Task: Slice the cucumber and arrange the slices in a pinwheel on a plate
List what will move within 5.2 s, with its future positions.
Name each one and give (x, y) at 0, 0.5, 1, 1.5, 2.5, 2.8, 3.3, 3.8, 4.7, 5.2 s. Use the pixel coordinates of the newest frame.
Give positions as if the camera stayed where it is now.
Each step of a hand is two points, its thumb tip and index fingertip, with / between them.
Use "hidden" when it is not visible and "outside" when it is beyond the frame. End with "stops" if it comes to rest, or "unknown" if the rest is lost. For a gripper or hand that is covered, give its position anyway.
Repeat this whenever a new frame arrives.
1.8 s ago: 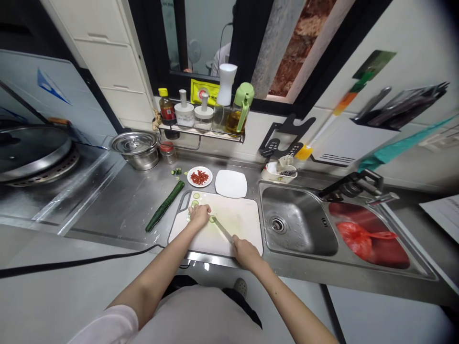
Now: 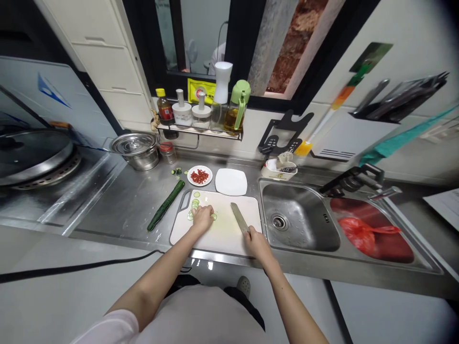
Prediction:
kitchen knife: (240, 221) (239, 219) (238, 218) (237, 218) (238, 219) (237, 219) (237, 219) (225, 228) stops
round cucumber slice: (214, 216) (195, 219) (190, 216) (190, 216) (190, 216) (190, 216) (190, 216) hidden hidden hidden
thick cucumber slice: (196, 194) (196, 194) (196, 194) (196, 194) (197, 193) (208, 202) (212, 213) stops
left hand: (210, 216)/(212, 214) (194, 219)/(194, 218) (185, 219)/(187, 216) (189, 212)/(189, 210) (197, 194)/(198, 192) (206, 202)/(208, 199) (209, 214)/(213, 211) (206, 210)/(209, 208) stops
right hand: (247, 232)/(247, 233) (245, 230)/(246, 231) (244, 230)/(245, 232) (244, 230)/(244, 232) (244, 231)/(244, 232) (243, 231)/(243, 232) (245, 231)/(245, 232) (233, 238)/(233, 239) stops

